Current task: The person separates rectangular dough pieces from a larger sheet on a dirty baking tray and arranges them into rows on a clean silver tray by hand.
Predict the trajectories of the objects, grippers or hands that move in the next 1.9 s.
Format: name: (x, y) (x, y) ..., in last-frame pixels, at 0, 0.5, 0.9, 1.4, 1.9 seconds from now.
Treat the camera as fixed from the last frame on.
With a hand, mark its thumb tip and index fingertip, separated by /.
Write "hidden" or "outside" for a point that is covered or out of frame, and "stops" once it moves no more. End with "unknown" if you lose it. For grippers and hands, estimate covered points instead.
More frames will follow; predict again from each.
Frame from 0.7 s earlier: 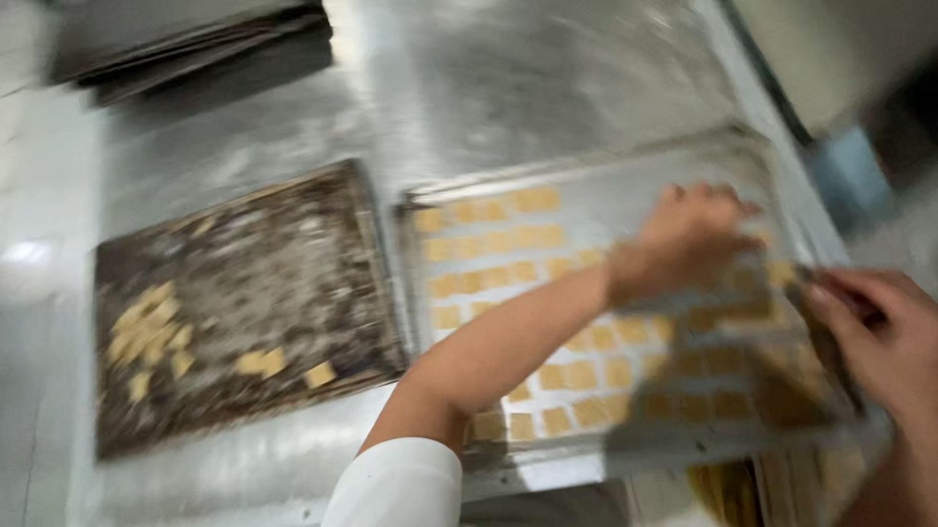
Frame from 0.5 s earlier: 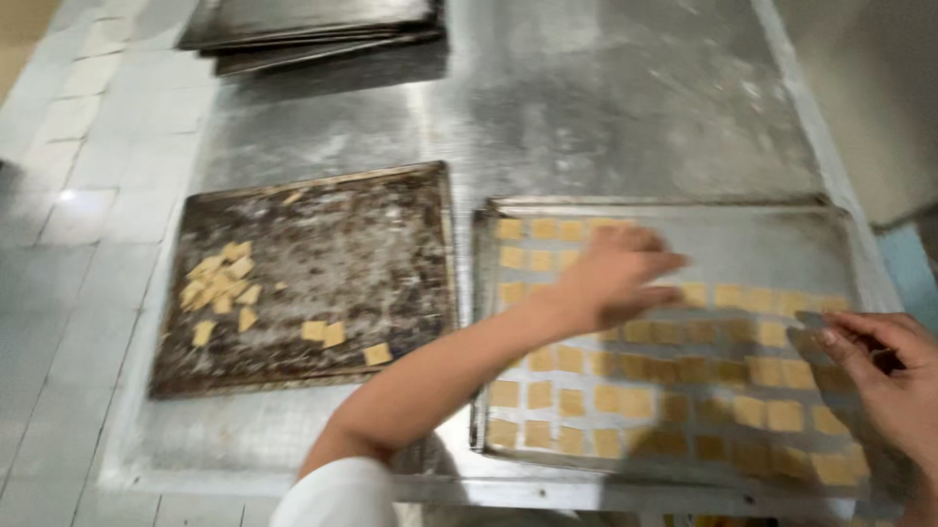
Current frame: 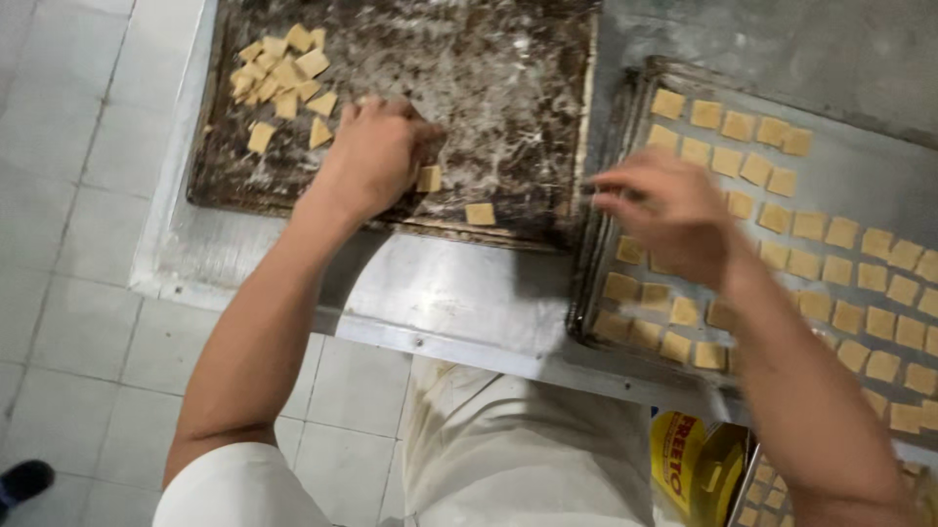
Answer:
square dough piece: (479, 214) (482, 217) (691, 187) (936, 194) (910, 194)
square dough piece: (428, 179) (439, 180) (502, 177) (896, 195) (899, 181)
left hand: (418, 146)/(438, 131) (427, 181)/(423, 176) (467, 169)/(466, 158) (831, 178)/(829, 172) (837, 186)/(850, 169)
right hand: (602, 206)/(600, 190) (484, 215)/(484, 204) (678, 196)/(684, 186) (918, 190)/(930, 180) (873, 197)/(882, 175)

